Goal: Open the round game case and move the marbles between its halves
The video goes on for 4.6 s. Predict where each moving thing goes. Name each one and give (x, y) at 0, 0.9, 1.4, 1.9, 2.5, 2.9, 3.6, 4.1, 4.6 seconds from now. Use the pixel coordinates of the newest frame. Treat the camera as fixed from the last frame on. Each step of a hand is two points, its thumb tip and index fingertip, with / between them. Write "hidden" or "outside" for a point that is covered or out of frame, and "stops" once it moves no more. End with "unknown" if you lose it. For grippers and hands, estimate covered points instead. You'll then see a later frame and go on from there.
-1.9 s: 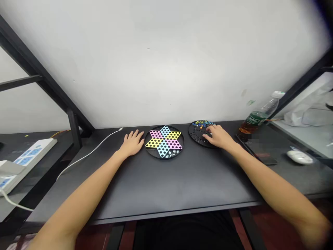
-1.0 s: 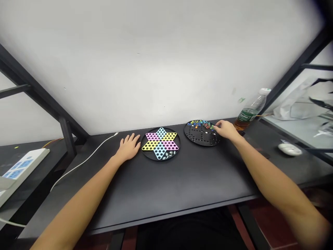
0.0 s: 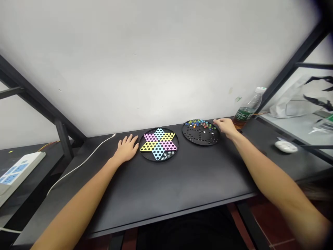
handful of green marbles: (215, 122) (222, 122) (220, 121) (218, 120) hidden hidden (221, 119) hidden hidden
right hand: (213, 121)/(215, 124) (219, 117)/(221, 120) (205, 124)/(210, 125) (211, 116)/(215, 117) (209, 125)/(211, 124) (210, 122)/(213, 122) (216, 114)/(219, 116) (214, 130)/(215, 128) (192, 130)/(192, 128)

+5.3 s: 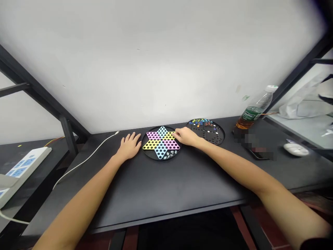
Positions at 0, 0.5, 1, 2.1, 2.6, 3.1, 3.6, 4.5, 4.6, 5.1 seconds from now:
handful of red marbles: hidden hidden hidden hidden hidden hidden hidden (201, 120) (205, 116) (209, 117)
right hand: (171, 135)/(178, 138) (171, 137)/(174, 138) (167, 136)/(171, 139) (195, 114)/(197, 117) (181, 142)/(178, 143) (177, 142)/(177, 142) (209, 122)/(210, 122) (199, 122)/(200, 121) (202, 117)/(204, 118) (207, 123)/(210, 123)

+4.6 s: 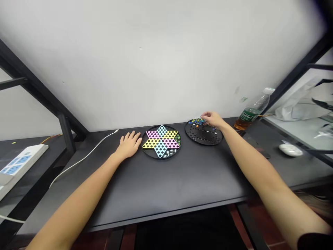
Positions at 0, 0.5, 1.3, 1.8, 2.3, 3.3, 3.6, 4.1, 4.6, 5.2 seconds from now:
handful of red marbles: (204, 116) (208, 117) (215, 119) hidden hidden (220, 122) hidden hidden hidden hidden
right hand: (201, 117)/(203, 118) (206, 123)/(209, 123) (210, 116)/(214, 118) (204, 121)/(207, 122) (205, 120)/(209, 121) (217, 114)/(220, 116) (208, 123)/(214, 124) (207, 123)/(212, 123) (209, 118)/(212, 120) (205, 119)/(207, 121)

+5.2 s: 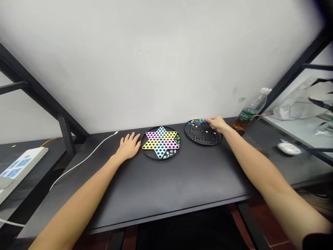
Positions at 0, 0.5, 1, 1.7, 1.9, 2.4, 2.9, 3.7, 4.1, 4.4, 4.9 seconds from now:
handful of red marbles: hidden (207, 118) hidden hidden hidden (167, 130) stops
handful of light blue marbles: hidden hidden hidden hidden hidden hidden hidden (216, 118) (208, 121) (210, 120) (213, 118)
right hand: (204, 119)/(206, 122) (202, 111)/(206, 114) (165, 127)/(168, 127) (161, 127)/(165, 128) (161, 127)/(164, 127) (162, 126)/(165, 128) (202, 122)/(202, 122) (213, 117)/(216, 116) (207, 123)/(206, 121) (207, 117)/(209, 119) (211, 113)/(214, 116)

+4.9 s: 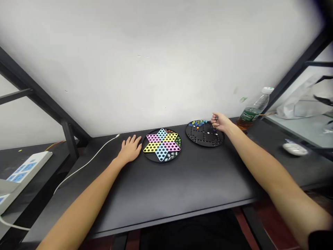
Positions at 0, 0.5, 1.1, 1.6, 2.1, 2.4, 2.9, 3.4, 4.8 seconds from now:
handful of light blue marbles: (215, 119) (210, 121) (216, 120) (208, 122) (218, 120) (217, 120) (216, 119) hidden (210, 118)
right hand: (212, 113)/(215, 117) (207, 123)/(206, 122) (213, 113)/(214, 116) (206, 123)/(203, 122) (215, 111)/(217, 115) (204, 122)/(205, 121) (212, 114)/(213, 117) (203, 119)/(203, 120) (204, 112)/(207, 116)

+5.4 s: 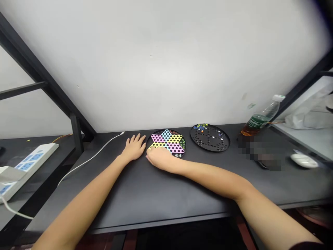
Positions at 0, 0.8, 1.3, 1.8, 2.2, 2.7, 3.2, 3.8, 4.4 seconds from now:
right hand: (146, 156)/(149, 154) (143, 155)/(147, 149) (142, 152)/(145, 148) (144, 153)/(147, 149) (150, 140)/(155, 143) (198, 126)/(199, 126) (200, 121)/(200, 122) (199, 129)/(197, 128) unknown

